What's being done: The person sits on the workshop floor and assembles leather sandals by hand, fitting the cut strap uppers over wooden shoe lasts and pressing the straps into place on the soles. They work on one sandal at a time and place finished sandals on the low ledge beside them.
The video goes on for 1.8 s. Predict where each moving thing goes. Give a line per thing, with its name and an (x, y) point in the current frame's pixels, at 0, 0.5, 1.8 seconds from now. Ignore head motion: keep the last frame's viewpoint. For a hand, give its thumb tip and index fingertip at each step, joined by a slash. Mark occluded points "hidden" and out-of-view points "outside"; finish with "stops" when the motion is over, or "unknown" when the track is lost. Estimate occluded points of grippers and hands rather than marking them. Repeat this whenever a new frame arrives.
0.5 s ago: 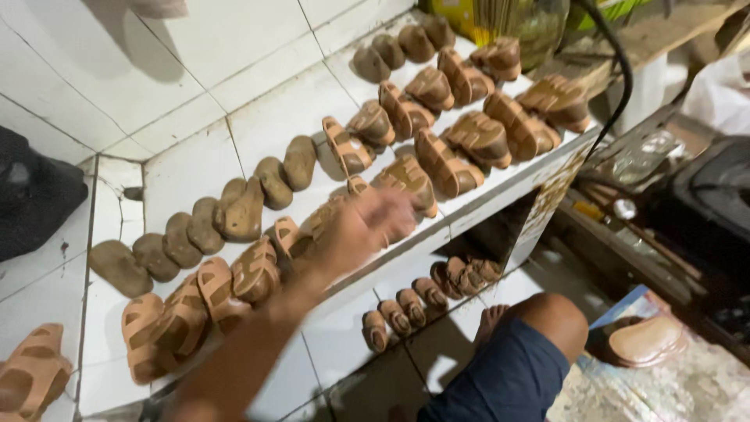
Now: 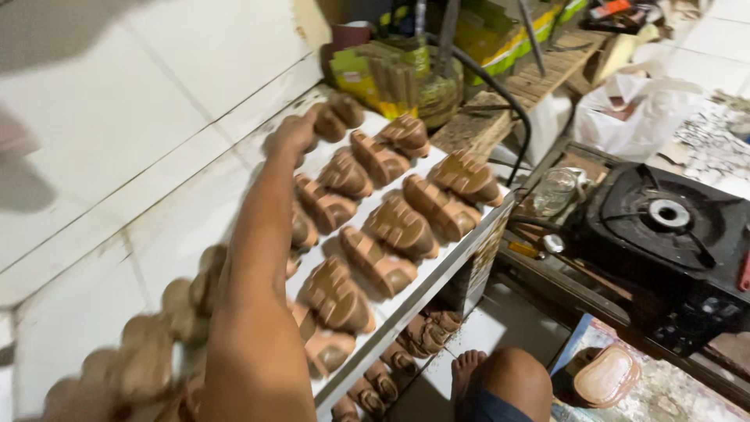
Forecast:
brown wooden shoe last: (266, 162) (270, 135) outside
brown wooden shoe last: (307, 131) (300, 121) outside
left hand: (323, 103)/(311, 127) (301, 110)/(289, 125) (627, 379)/(624, 369)

